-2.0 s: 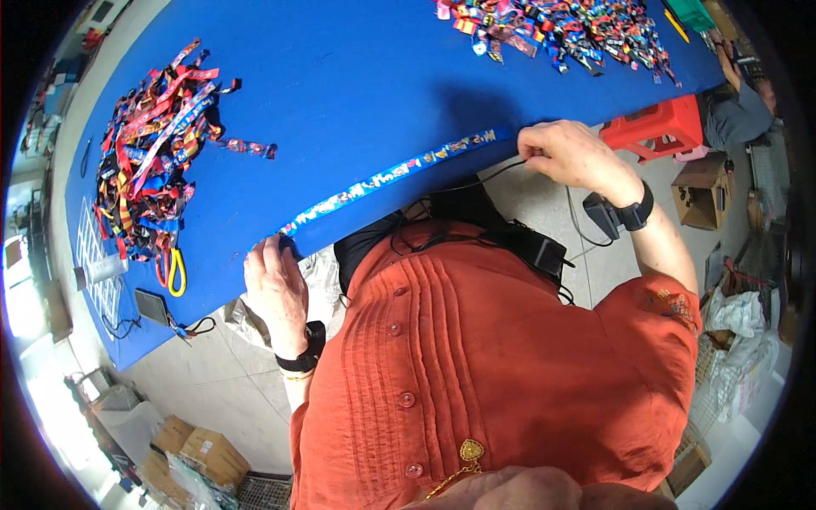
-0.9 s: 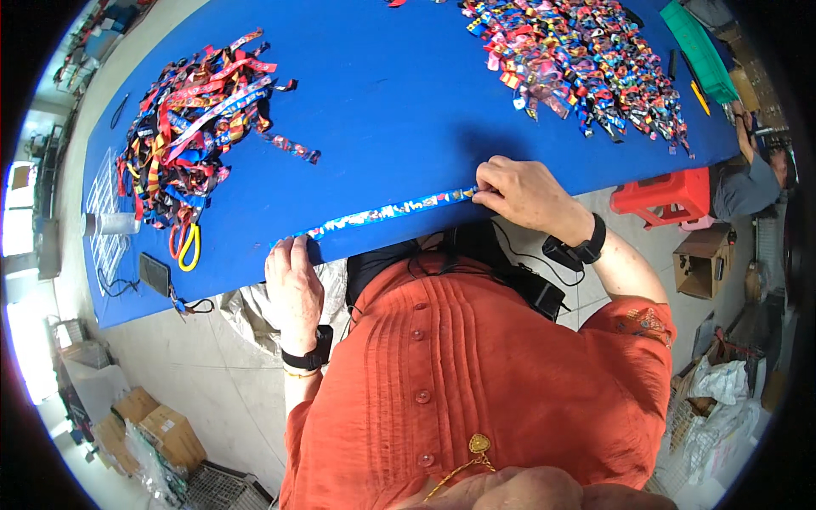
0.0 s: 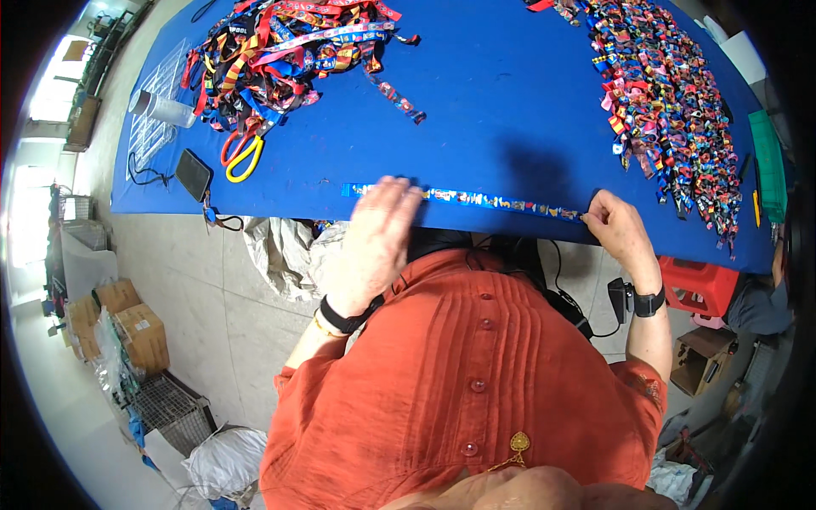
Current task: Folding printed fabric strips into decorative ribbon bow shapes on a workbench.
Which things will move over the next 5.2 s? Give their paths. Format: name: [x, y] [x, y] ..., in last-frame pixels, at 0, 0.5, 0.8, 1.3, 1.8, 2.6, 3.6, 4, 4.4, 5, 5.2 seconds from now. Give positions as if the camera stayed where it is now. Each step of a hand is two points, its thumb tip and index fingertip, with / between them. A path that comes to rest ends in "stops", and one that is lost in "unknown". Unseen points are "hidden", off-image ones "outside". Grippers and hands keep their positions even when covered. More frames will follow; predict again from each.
blue printed ribbon strip: [469, 199] [469, 199] [469, 199] [469, 199] [469, 199] [448, 195] [476, 138] [486, 135] [503, 139] [525, 141] [531, 140]
left hand: [396, 224]/[414, 189] [429, 233]/[442, 198] unknown
right hand: [591, 216]/[600, 217] [583, 213]/[592, 213] [534, 200]/[544, 198] [591, 217]/[599, 219] [593, 214]/[604, 220] [465, 201]/[471, 192] [483, 140]/[483, 119] [490, 131]/[491, 112] [515, 125]/[515, 112] [541, 120]/[540, 114] [548, 118]/[547, 111]

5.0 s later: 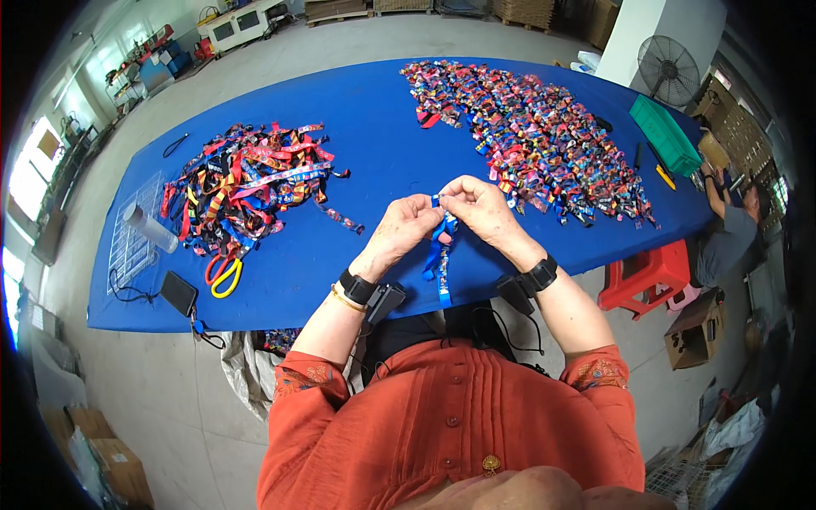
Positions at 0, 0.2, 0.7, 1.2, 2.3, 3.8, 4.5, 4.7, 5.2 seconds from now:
blue printed ribbon strip: [444, 229] [448, 227] [450, 200] [432, 197] [426, 217] [395, 198] [395, 203] [394, 197] [422, 218]
left hand: [442, 212]/[448, 212] [448, 207]/[450, 210] [442, 185]/[453, 186] [420, 176]/[432, 178] [420, 190]/[426, 195] [376, 179]/[383, 178] [379, 179]/[386, 174] [377, 176]/[383, 172] [420, 190]/[425, 191]
right hand: [443, 201]/[442, 198] [447, 198]/[445, 194] [462, 208]/[456, 199] [446, 206]/[442, 211] [420, 185]/[418, 189] [421, 199]/[418, 201] [429, 187]/[428, 189] [433, 185]/[433, 188] [421, 191]/[417, 188]

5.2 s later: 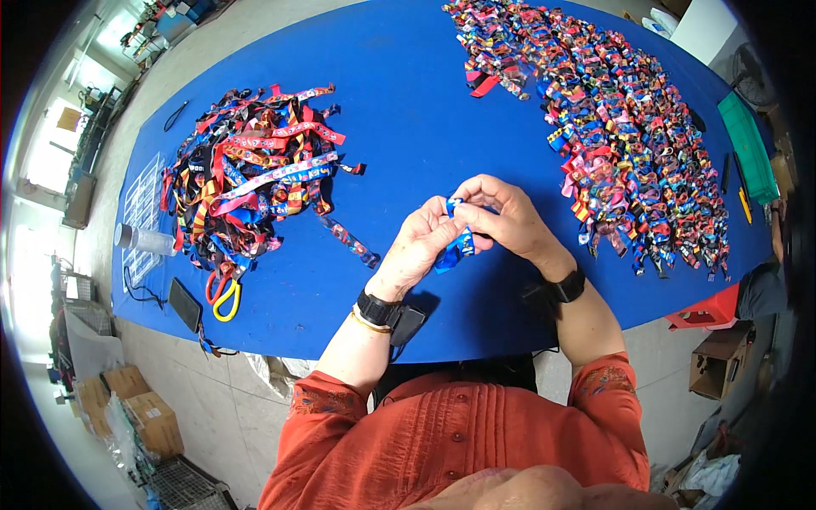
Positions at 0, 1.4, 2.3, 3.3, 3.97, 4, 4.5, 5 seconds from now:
blue printed ribbon strip: [460, 238] [467, 226] [462, 236] [428, 205] [423, 201] stops
left hand: [459, 217]/[468, 211] [454, 211]/[462, 212] [456, 217]/[457, 218] [413, 190]/[417, 192] [395, 182]/[404, 188] stops
right hand: [462, 211]/[458, 204] [467, 200]/[465, 182] [457, 208]/[457, 194] [450, 246]/[442, 214] [456, 234]/[453, 214] [457, 233]/[454, 212] [463, 215]/[458, 197] [468, 201]/[458, 188]

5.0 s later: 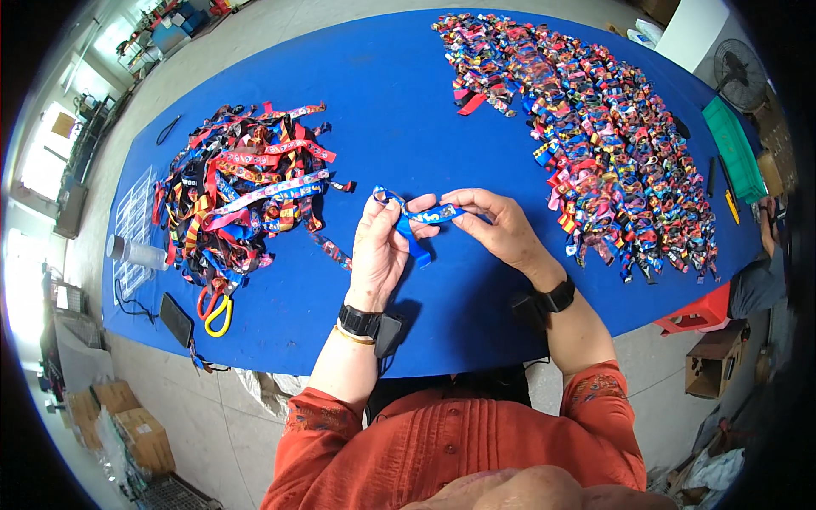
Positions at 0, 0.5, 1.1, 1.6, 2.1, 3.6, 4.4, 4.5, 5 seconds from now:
blue printed ribbon strip: [412, 217] [419, 217] [427, 225] [433, 232] [436, 242] [438, 229] stops
left hand: [390, 203]/[397, 200] [395, 204]/[404, 198] [400, 208]/[409, 208] [409, 213]/[418, 212] [423, 229]/[423, 224] [422, 214]/[425, 213] [421, 217]/[422, 212] [420, 217]/[421, 211] [422, 216]/[409, 213]
right hand: [457, 216]/[448, 204] [463, 211]/[454, 198] [461, 208]/[454, 207] [461, 207]/[456, 206] [454, 216]/[450, 215] [466, 197]/[454, 185] [459, 204]/[455, 192] stops

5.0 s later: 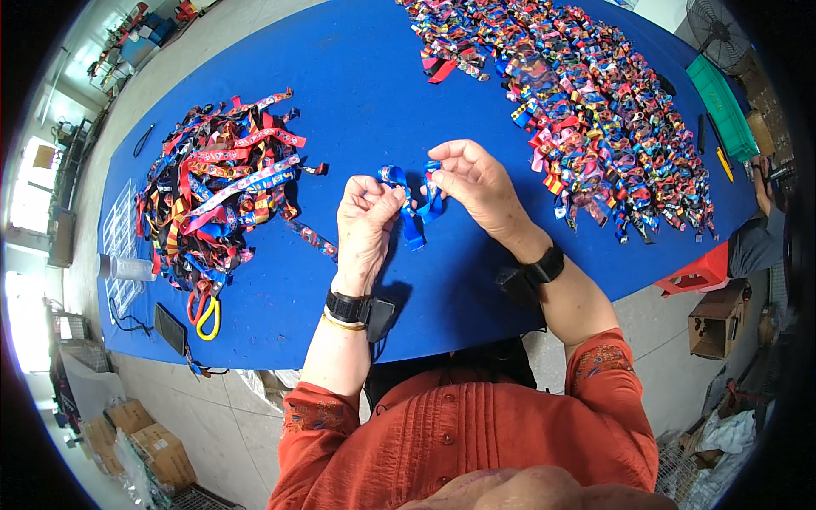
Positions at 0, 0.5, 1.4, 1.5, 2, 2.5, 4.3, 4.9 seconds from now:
left hand: [397, 190]/[383, 189] [402, 193]/[399, 181] [404, 189]/[405, 184] [404, 191]/[404, 184] [402, 190]/[401, 175] [405, 194]/[402, 176] [387, 183]/[391, 181] [398, 189]/[403, 187]
right hand: [436, 175]/[433, 158] [436, 175]/[434, 157] [421, 202]/[421, 188] [419, 206]/[420, 195] [421, 200]/[426, 200] [427, 190]/[431, 193] [432, 186]/[438, 193] [432, 182]/[432, 184]

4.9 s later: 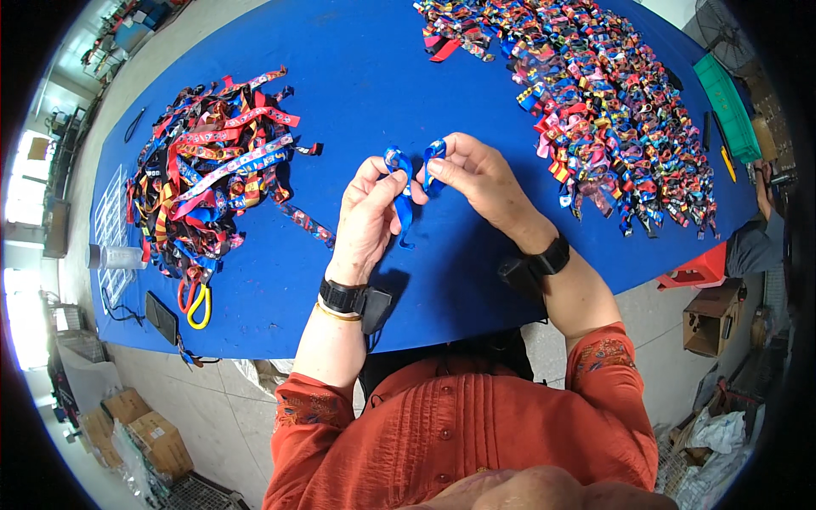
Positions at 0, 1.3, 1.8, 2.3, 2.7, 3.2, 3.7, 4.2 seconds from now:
blue printed ribbon strip: [408, 181] [417, 173] [419, 175] [419, 177] [420, 176] [421, 177] [420, 177] [421, 194]
left hand: [397, 171]/[402, 169] [413, 178]/[407, 165] [410, 177]/[412, 167] [413, 181]/[420, 169] [412, 180]/[417, 169] [413, 176]/[418, 171] [415, 180]/[413, 162] [433, 196]/[425, 183]
right hand: [433, 164]/[433, 167] [432, 175]/[434, 150] [432, 176]/[434, 152] [431, 177]/[432, 155] [431, 175]/[432, 155] [431, 177]/[432, 157] [431, 183]/[429, 157] [435, 203]/[424, 163]

